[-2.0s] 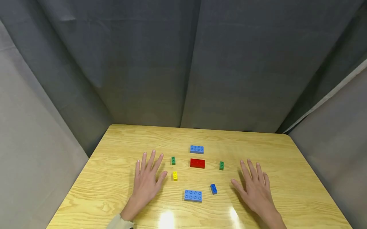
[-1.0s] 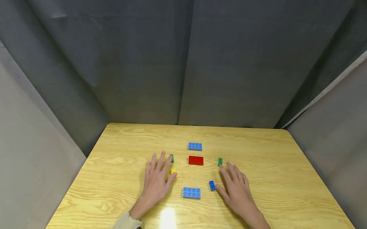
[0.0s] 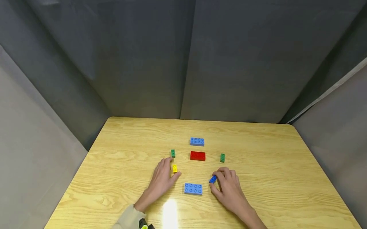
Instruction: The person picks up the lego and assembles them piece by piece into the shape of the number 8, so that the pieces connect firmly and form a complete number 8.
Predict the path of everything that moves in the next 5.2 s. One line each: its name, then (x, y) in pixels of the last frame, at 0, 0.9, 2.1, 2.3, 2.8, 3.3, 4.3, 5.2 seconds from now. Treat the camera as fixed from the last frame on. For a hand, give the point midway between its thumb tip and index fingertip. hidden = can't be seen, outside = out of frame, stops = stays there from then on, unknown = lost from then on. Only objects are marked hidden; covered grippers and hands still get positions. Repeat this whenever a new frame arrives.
light blue 2x4 lego brick: (193, 189) (193, 189) (193, 189) (193, 189) (194, 187) (193, 185) (194, 182) (194, 180)
small dark blue lego brick: (213, 179) (221, 172) stops
right hand: (216, 178) (217, 174) (202, 186) (201, 188) (201, 185) (201, 183) (202, 181) (203, 179)

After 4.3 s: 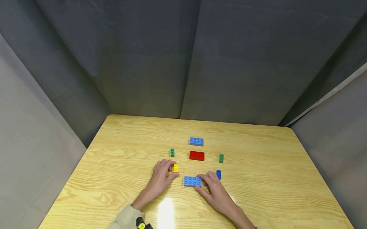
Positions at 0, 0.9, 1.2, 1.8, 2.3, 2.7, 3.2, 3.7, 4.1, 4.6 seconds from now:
small yellow lego brick: (175, 168) (177, 169) (178, 169) (180, 171) (182, 173) (183, 174) stops
left hand: (183, 168) (185, 168) (186, 169) (188, 171) (190, 174) (190, 174) (191, 174) stops

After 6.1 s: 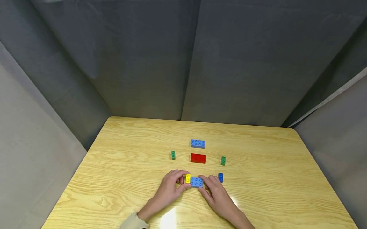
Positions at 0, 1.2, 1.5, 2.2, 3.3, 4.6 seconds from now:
right hand: (203, 180) (203, 180) (203, 180) (202, 181) (211, 179) (219, 176)

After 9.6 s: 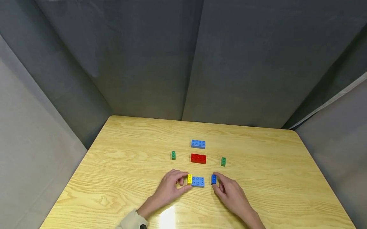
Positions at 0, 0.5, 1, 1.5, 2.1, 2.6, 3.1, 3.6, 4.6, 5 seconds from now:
small dark blue lego brick: (214, 179) (212, 180) (211, 180) (208, 181) (205, 182) stops
right hand: (217, 177) (215, 178) (214, 177) (211, 178) stops

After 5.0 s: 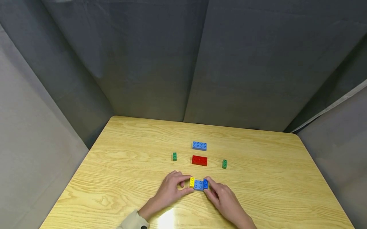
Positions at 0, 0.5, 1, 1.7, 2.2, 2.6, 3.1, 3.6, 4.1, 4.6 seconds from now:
left hand: (198, 182) (198, 182) (198, 182) (198, 181) (197, 180) (197, 178) (197, 178) (195, 175) (194, 168) (196, 165)

